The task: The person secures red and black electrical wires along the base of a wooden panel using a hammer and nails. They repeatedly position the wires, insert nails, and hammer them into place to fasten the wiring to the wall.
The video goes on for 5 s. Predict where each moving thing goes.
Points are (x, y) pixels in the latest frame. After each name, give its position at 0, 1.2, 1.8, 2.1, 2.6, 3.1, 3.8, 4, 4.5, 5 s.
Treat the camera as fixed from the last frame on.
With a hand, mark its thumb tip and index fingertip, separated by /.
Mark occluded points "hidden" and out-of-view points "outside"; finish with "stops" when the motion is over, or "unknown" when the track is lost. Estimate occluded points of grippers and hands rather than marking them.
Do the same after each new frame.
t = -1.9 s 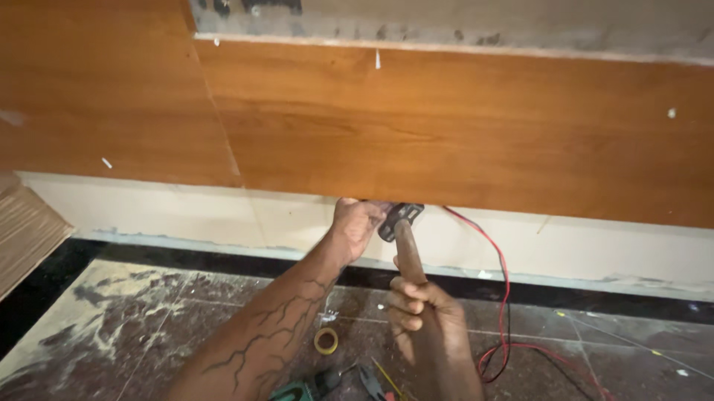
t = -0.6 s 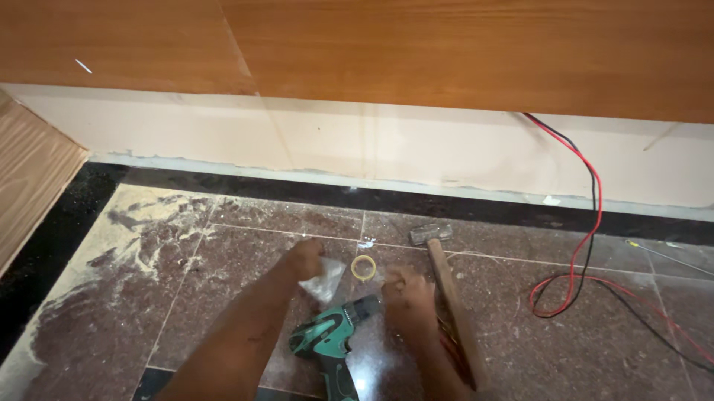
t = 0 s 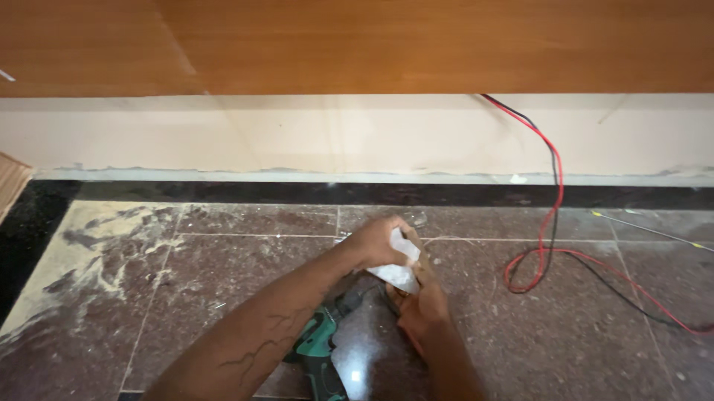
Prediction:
small plastic bag of clips: (398, 262) (439, 240) (454, 271) (467, 276) stops
red and black wires: (557, 200) (557, 200) (557, 200) (595, 245) outside outside outside outside outside outside
small white nail clip: hidden (443, 257) (497, 271) (543, 300) (678, 261) outside outside hidden hidden hidden
left hand: (408, 266)/(406, 237) (435, 237)/(435, 231) (445, 243)/(447, 222) (514, 280)/(513, 235) (678, 181)/(678, 190) outside outside outside outside outside
right hand: (420, 266)/(408, 252) (443, 258)/(443, 260) (499, 276)/(495, 279) (552, 303)/(548, 305) (591, 202)/(588, 204) outside outside outside outside (622, 302)/(609, 295)

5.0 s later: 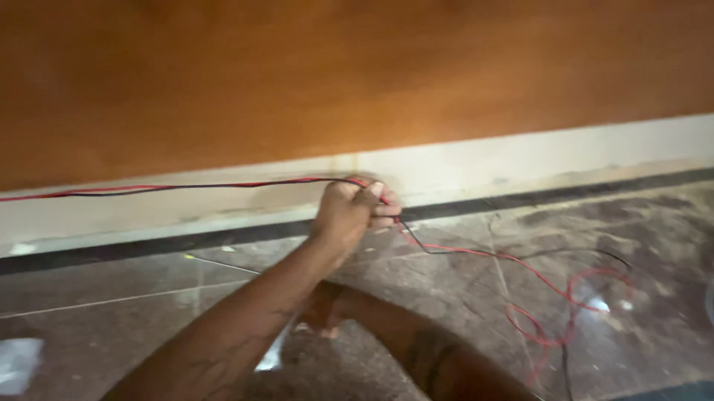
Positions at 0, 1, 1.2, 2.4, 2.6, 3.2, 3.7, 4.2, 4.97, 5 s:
red and black wires: (385, 205) (346, 175) (402, 175) (350, 160) (343, 178) (328, 153) (344, 150) stops
small white nail clip: hidden (409, 176) (434, 152) (431, 189) (336, 191) (322, 139) (321, 132) (325, 135) stops
left hand: (378, 186)/(389, 194) (372, 166)/(372, 169) (396, 164)/(404, 171) (300, 125)/(294, 116) (300, 131)/(297, 125) (299, 138)/(301, 138) (302, 129)/(300, 131) (311, 127)/(306, 121) (315, 133)/(316, 133) (314, 132)/(316, 132)
right hand: (305, 320)/(302, 312) (404, 188)/(391, 183) (428, 151)/(427, 154) (418, 194)/(418, 195) (339, 203)/(338, 205) (320, 155)/(322, 146) (320, 140)/(322, 138) (323, 147)/(317, 145) (327, 143)/(321, 143) (327, 142)/(321, 142)

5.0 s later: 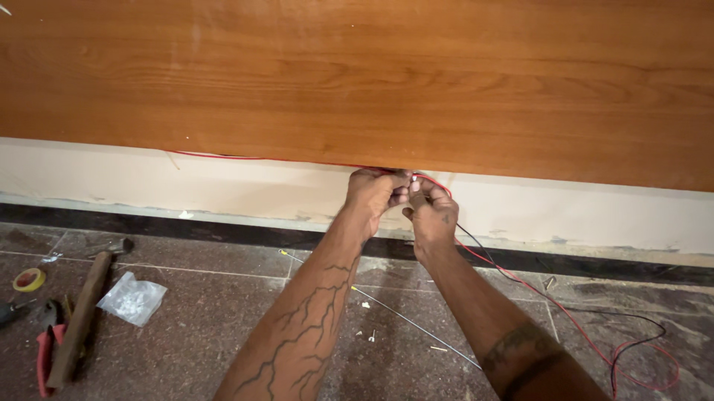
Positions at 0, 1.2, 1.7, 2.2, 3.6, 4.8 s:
wooden-handled hammer: (83, 312) (83, 312) (83, 312) (124, 287) (401, 262) (395, 272)
red and black wires: (440, 187) (459, 189) (366, 188) (280, 188) (446, 213) (442, 214)
left hand: (407, 174)/(409, 174) (436, 146)/(437, 149) unknown
right hand: (413, 184)/(408, 184) (399, 233)/(398, 223) outside/(67, 396) (141, 355)/(158, 317) (381, 253)/(390, 219) (376, 261)/(386, 226)

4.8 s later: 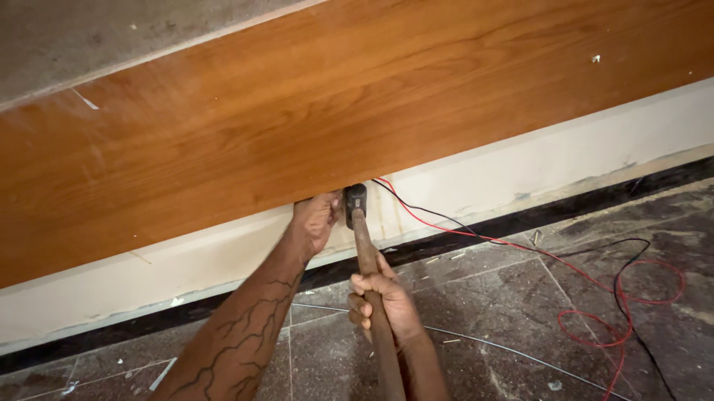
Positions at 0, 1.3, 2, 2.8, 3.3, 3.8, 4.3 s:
wooden-handled hammer: (371, 284) (375, 281) (376, 286) (382, 292) stops
left hand: (340, 188)/(333, 185) (343, 188)/(338, 185) (352, 182)/(347, 181) (352, 177)/(345, 175) (358, 184)/(354, 182) stops
right hand: (360, 279)/(362, 242) (358, 269)/(361, 224) (358, 267)/(358, 232) (364, 273)/(362, 235) (366, 277)/(365, 247) (362, 269)/(363, 229) (368, 272)/(369, 250)

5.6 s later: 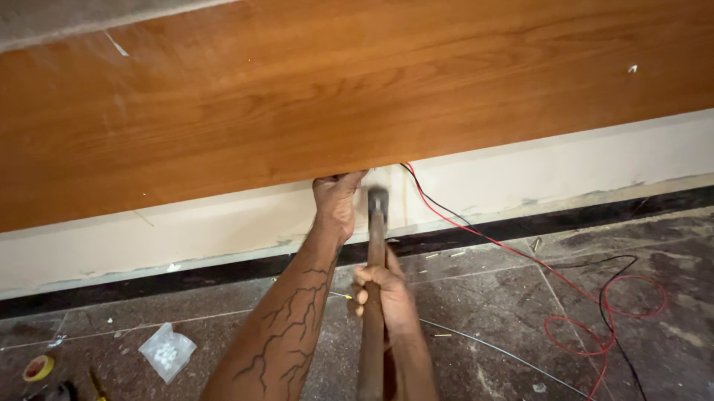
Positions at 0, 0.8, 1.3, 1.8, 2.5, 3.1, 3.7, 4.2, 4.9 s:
wooden-handled hammer: (375, 284) (376, 280) (376, 279) (383, 282) (372, 281) (371, 277) (365, 281) (365, 280) (363, 266)
left hand: (366, 166)/(354, 165) (366, 166)/(357, 162) (364, 169)/(354, 154) (321, 176)/(322, 171) (330, 170)/(328, 169) stops
right hand: (361, 268)/(365, 238) (361, 256)/(373, 219) (358, 258)/(371, 214) (369, 263)/(380, 225) (360, 258)/(367, 232) (358, 260)/(365, 236) (353, 258)/(366, 216) (358, 258)/(366, 222) (357, 248)/(364, 219)

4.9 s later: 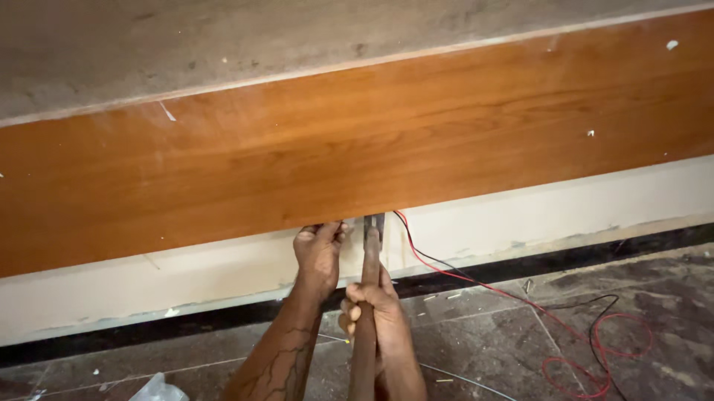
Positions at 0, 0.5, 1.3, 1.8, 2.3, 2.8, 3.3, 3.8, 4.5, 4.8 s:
wooden-handled hammer: (367, 306) (372, 309) (368, 310) (365, 389) outside outside outside outside outside hidden
red and black wires: (418, 254) (420, 256) (419, 256) (420, 254) (423, 249) (492, 257) (520, 200) (505, 218) (526, 239) (586, 247)
left hand: (336, 215)/(334, 212) (338, 216)/(335, 214) (340, 236)/(340, 217) (346, 222)/(342, 215) (366, 217)/(361, 213) (409, 203)/(405, 201) (412, 202)/(420, 203) (471, 222)/(468, 232) (468, 233)/(460, 226) (451, 224)/(447, 222)
right hand: (358, 290)/(364, 262) (358, 303)/(367, 268) (356, 311)/(367, 275) outside/(365, 359) (409, 253)/(432, 230) (456, 211)/(447, 204) (551, 208)/(555, 205) (539, 225)/(542, 228) (564, 259)/(564, 257) (657, 276)/(643, 271)

